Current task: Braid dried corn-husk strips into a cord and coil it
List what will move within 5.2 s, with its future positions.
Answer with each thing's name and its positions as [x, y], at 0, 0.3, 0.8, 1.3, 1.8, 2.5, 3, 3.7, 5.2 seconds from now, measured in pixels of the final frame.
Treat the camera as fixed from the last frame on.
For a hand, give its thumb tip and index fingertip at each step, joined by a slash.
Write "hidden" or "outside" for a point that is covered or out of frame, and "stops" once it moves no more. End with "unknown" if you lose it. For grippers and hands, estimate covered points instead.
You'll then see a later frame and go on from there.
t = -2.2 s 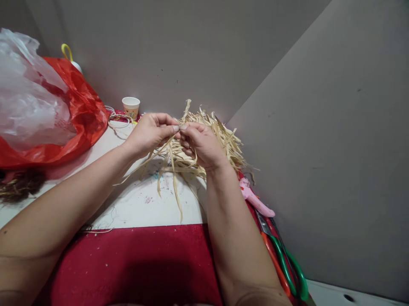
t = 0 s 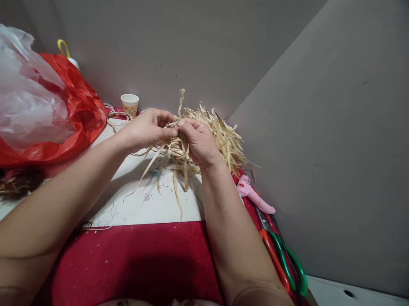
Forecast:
braided corn-husk cord: [178, 122] [177, 122] [175, 122] [174, 125] [174, 122] [173, 116] [182, 121] [183, 119] [187, 115]
left hand: [180, 138]/[182, 131] [174, 136]/[178, 133] [183, 129]/[170, 136] [178, 128]/[165, 133] [169, 128]/[167, 134] [176, 117]/[166, 126] [190, 126]/[176, 135] [172, 124]/[172, 127] [176, 120]/[175, 124]
right hand: [173, 117]/[177, 132] [171, 122]/[175, 134] [171, 124]/[174, 137] [171, 132]/[175, 140] [174, 129]/[175, 141] [172, 123]/[172, 133] [176, 119]/[180, 138] [174, 123]/[186, 134] [178, 111]/[181, 128]

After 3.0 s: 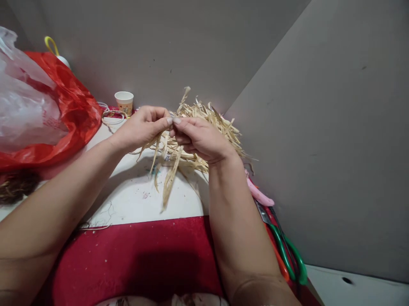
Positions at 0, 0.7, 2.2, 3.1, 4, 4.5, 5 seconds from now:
braided corn-husk cord: [175, 117] [176, 115] [180, 111] [180, 107] [175, 119] [170, 123] [169, 127]
left hand: [183, 122]/[170, 131] [165, 120]/[165, 123] [169, 116]/[168, 120] [167, 119]/[168, 128] [170, 124]/[172, 121] [173, 133]/[164, 131] [176, 133]/[160, 137]
right hand: [168, 115]/[174, 135] [167, 119]/[180, 130] [170, 107]/[175, 124] [172, 102]/[178, 125] [166, 116]/[179, 131] [164, 125]/[173, 136] [160, 129]/[173, 137]

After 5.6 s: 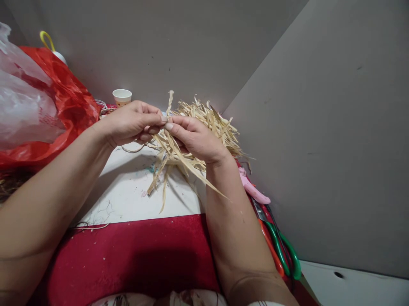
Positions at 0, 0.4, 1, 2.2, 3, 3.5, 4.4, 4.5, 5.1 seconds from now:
braided corn-husk cord: [167, 122] [163, 122] [164, 120] [166, 113] [168, 117] [167, 116] [187, 102] [186, 100] [173, 108]
left hand: [173, 125]/[157, 129] [172, 126]/[154, 134] [168, 121]/[161, 133] [175, 112]/[162, 125] [169, 126]/[164, 131] [164, 121]/[161, 125] [171, 118]/[172, 125] [161, 94]/[168, 100] [170, 117]/[167, 120]
right hand: [157, 124]/[166, 134] [160, 127]/[160, 137] [167, 127]/[168, 134] [160, 112]/[168, 119] [161, 121]/[172, 133] [164, 121]/[170, 131] [182, 97]/[180, 114] [181, 95]/[180, 113] [170, 107]/[173, 124]

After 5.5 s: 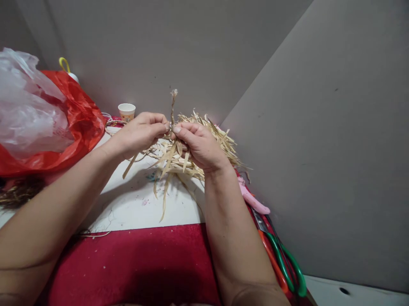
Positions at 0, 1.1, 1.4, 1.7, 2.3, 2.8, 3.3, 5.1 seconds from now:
braided corn-husk cord: [172, 126] [164, 120] [163, 119] [163, 117] [148, 104] [164, 111] [165, 113] hidden
single corn-husk strip: hidden hidden hidden hidden [199, 141] [169, 155] [170, 154] hidden
left hand: [169, 131]/[167, 135] [165, 123]/[156, 130] [167, 122]/[157, 130] [172, 123]/[158, 127] [158, 108]/[148, 119] [174, 117]/[161, 128] [178, 119]/[163, 128] unknown
right hand: [169, 125]/[173, 139] [167, 125]/[174, 134] [166, 128]/[171, 135] [167, 131]/[165, 137] [198, 119]/[200, 112] [161, 127]/[165, 105] [166, 127]/[167, 109] unknown

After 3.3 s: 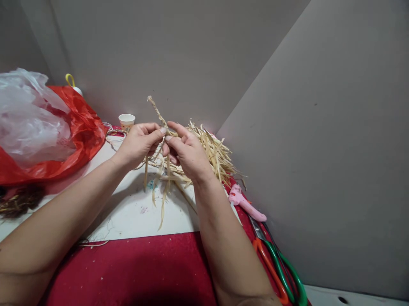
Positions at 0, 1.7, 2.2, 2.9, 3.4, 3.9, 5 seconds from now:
braided corn-husk cord: [164, 126] hidden hidden [172, 168] [158, 174] stops

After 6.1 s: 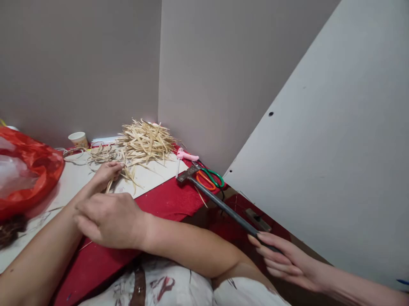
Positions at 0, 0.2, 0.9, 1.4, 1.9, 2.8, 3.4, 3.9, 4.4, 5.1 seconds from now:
braided corn-husk cord: [123, 167] [123, 167] [121, 166] [122, 166] [116, 165] [105, 161] stops
left hand: [127, 166]/[122, 169] [127, 166]/[122, 168] [124, 164]/[121, 166] [124, 164]/[122, 166] [119, 160]/[113, 164] [108, 160]/[105, 163] [109, 161]/[105, 164] [109, 160]/[107, 166] stops
right hand: [76, 217]/[81, 214] [84, 227]/[95, 227] [77, 232]/[92, 231] [65, 231]/[82, 229] [113, 156]/[114, 159] [108, 165]/[106, 163] [106, 164]/[111, 164] [108, 165]/[114, 166] [101, 128]/[101, 117] [101, 131]/[101, 135]

